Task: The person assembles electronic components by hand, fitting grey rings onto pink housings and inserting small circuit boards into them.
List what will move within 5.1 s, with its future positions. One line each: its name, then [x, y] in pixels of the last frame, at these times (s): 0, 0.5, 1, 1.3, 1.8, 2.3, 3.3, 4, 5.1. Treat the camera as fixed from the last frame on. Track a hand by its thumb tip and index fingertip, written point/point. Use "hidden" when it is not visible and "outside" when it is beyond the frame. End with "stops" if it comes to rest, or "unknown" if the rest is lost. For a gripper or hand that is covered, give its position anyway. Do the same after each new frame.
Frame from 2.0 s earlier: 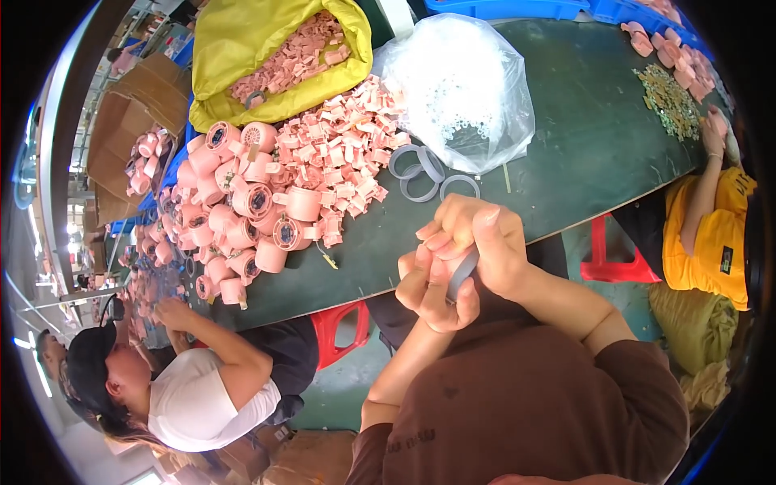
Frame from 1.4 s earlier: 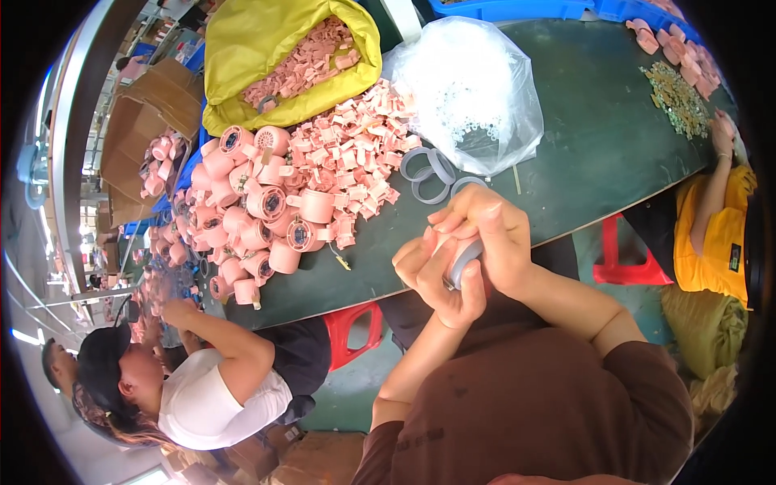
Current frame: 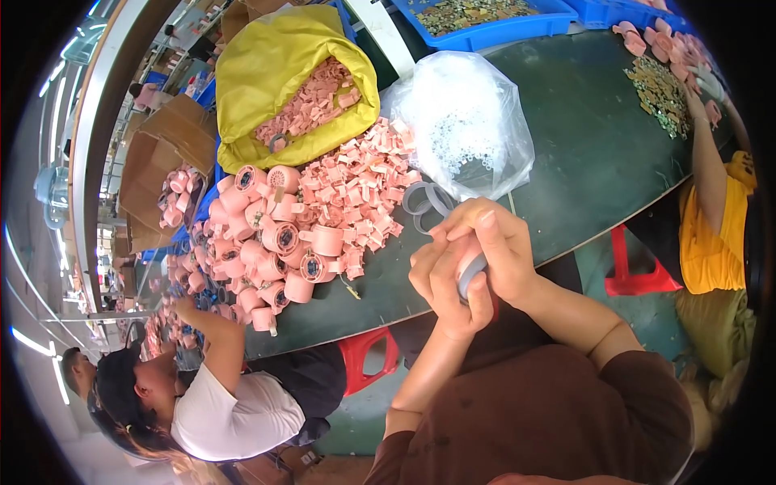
pink cylindrical housing: [462, 262] [460, 263] [412, 261] [416, 271] [230, 297] [211, 286] [197, 233] hidden hidden
grey plastic ring: [472, 275] [467, 273] [403, 269] [418, 272] [228, 294] [210, 285] [194, 230] hidden hidden
pink cylindrical housing: hidden hidden hidden hidden hidden hidden hidden [263, 264] [294, 244]
left hand: [481, 279]/[454, 238] [468, 284]/[451, 245] [367, 271]/[390, 236] [408, 282]/[399, 245] [226, 298]/[227, 290] [209, 279]/[206, 286] [195, 229]/[208, 228] [256, 248]/[258, 246] [319, 252]/[278, 232]
right hand: [488, 214]/[452, 240] [483, 219]/[446, 242] [416, 285]/[405, 238] [421, 268]/[402, 243] [455, 261]/[444, 255] [457, 266]/[454, 265] [462, 256]/[461, 256] [452, 278]/[449, 274] [483, 275]/[481, 270]

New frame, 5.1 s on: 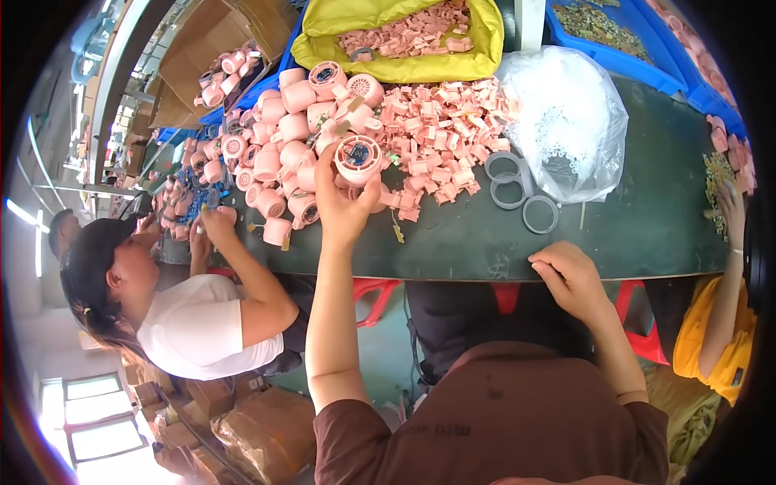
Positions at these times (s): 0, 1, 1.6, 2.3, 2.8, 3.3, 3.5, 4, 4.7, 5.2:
pink cylindrical housing: [358, 159] [492, 270] [471, 274] [499, 297] [494, 253] [502, 258] [502, 260] [504, 261] [497, 255] [523, 264]
grey plastic ring: [540, 215] [540, 215] [545, 220] [525, 264] [519, 266] [514, 266] [513, 268] [516, 269] [510, 268] [534, 276]
left hand: [381, 178]/[344, 141] [476, 254]/[492, 240] [447, 249]/[468, 243] [490, 272]/[508, 268] [481, 249]/[479, 225] [512, 284]/[492, 237] [515, 285]/[494, 240] [518, 283]/[499, 239] [510, 281]/[478, 230] [531, 298]/[500, 242]
right hand: [539, 267]/[539, 261] [517, 274]/[517, 250] [550, 247]/[550, 242] [538, 264]/[536, 249] [535, 261]/[530, 243] [532, 260]/[523, 240] [531, 262]/[523, 242] [536, 265]/[527, 239] [533, 257]/[522, 234] [579, 216]/[519, 237]

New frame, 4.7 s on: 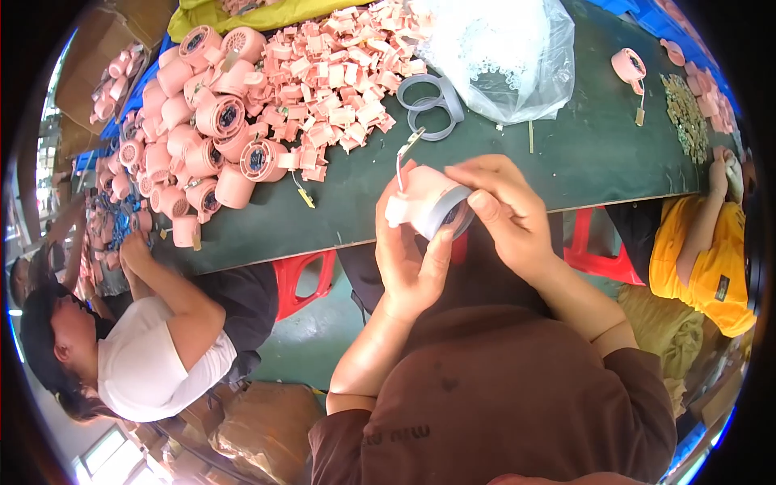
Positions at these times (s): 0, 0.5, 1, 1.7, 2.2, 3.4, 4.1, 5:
pink cylindrical housing: [429, 201] [465, 208] [480, 199] [151, 179] [134, 163] hidden hidden hidden
grey plastic ring: [450, 215] [489, 220] [503, 209] [155, 175] hidden hidden hidden hidden
pink cylindrical housing: hidden hidden hidden hidden hidden [335, 173] [405, 204] [418, 200]
grey plastic ring: [450, 99] [450, 99] [450, 99] [450, 99] [450, 99] [493, 151] [438, 210] [480, 191]
left hand: [453, 232]/[398, 174] [485, 247]/[430, 185] [506, 236]/[442, 164] [151, 191]/[147, 186] [141, 170]/[143, 184] [310, 167]/[305, 131] [442, 214]/[394, 178] [439, 218]/[381, 171]
right hand: [478, 196]/[457, 169] [533, 135]/[454, 174] [522, 127]/[473, 162] [500, 151]/[474, 168] [485, 145]/[490, 141] [501, 185]/[498, 175] [473, 227]/[469, 220] [474, 180]/[459, 174]

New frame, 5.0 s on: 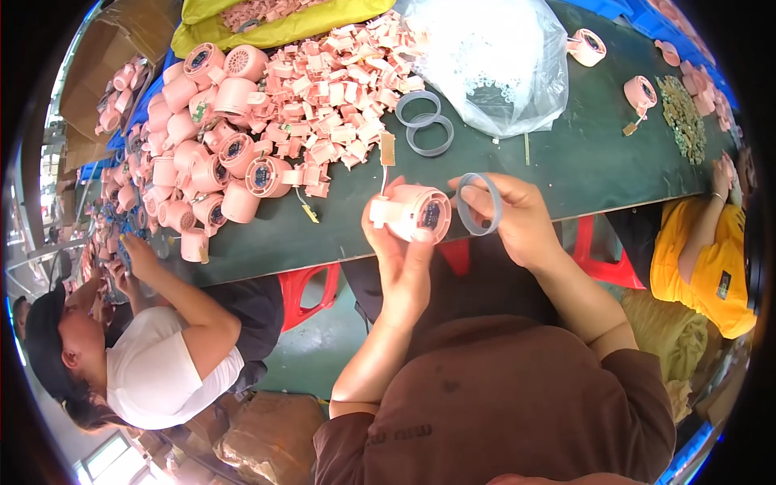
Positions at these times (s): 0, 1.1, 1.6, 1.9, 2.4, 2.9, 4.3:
pink cylindrical housing: [417, 215] [418, 212] [421, 213] [417, 213] [434, 224] [460, 222] [134, 161]
grey plastic ring: [477, 204] [445, 210] [444, 210] [438, 211] [453, 232] [482, 232] [131, 154]
left hand: [438, 231]/[381, 187] [448, 238]/[388, 189] [470, 242]/[393, 193] [457, 225]/[385, 192] [464, 257]/[411, 211] [490, 250]/[453, 210] [150, 157]/[142, 171]
right hand: [471, 194]/[457, 188] [464, 196]/[451, 173] [458, 200]/[448, 170] [455, 200]/[447, 172] [485, 159]/[418, 188] [495, 151]/[452, 196] [467, 210]/[456, 205]

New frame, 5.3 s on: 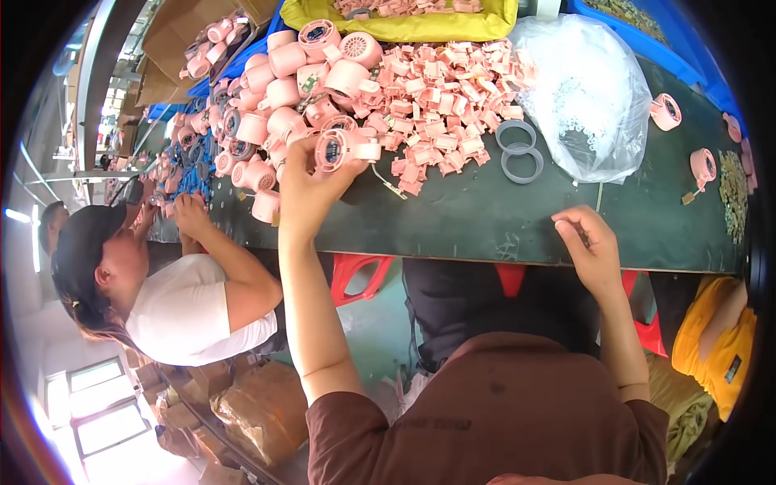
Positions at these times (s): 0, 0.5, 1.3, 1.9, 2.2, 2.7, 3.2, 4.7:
pink cylindrical housing: [338, 149] [493, 226] [459, 243] [490, 243] [489, 244] [496, 244] [496, 233] [499, 236]
grey plastic ring: [521, 164] [521, 164] [521, 164] [529, 225] [518, 241] [531, 238] [526, 241] [515, 241]
left hand: [363, 168]/[334, 143] [506, 260]/[474, 202] [456, 238]/[454, 209] [513, 256]/[481, 206] [513, 253]/[481, 212] [504, 252]/[482, 212] [509, 256]/[473, 203] [523, 263]/[487, 216]
right hand: [561, 225]/[560, 222] [526, 240]/[523, 224] [545, 193]/[537, 183] [557, 246]/[548, 233] [542, 244]/[537, 219] [542, 227]/[543, 218] [535, 231]/[536, 220] [532, 229]/[531, 216]

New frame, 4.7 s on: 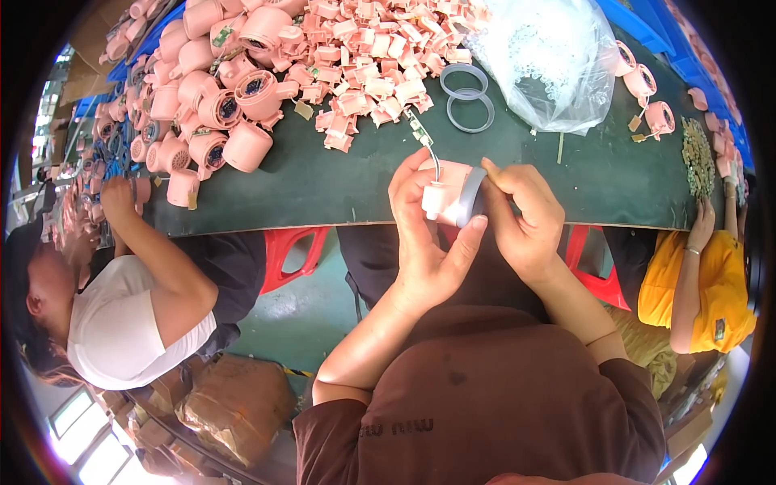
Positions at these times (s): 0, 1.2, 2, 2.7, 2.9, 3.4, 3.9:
pink cylindrical housing: [450, 193] [450, 190] [479, 191] [440, 178] [410, 168] [150, 118] hidden
grey plastic ring: [469, 198] [471, 201] [499, 202] [462, 179] [419, 173] hidden hidden
left hand: [480, 223]/[435, 170] [474, 226]/[429, 169] [505, 234]/[462, 171] [476, 211]/[422, 147] [406, 194]/[361, 145] [145, 120]/[136, 141] [224, 73]/[221, 58]
right hand: [489, 183]/[487, 168] [489, 182]/[470, 158] [538, 124]/[474, 155] [484, 122]/[425, 153] [513, 134]/[436, 146] [517, 164]/[478, 171] [497, 137]/[499, 130]

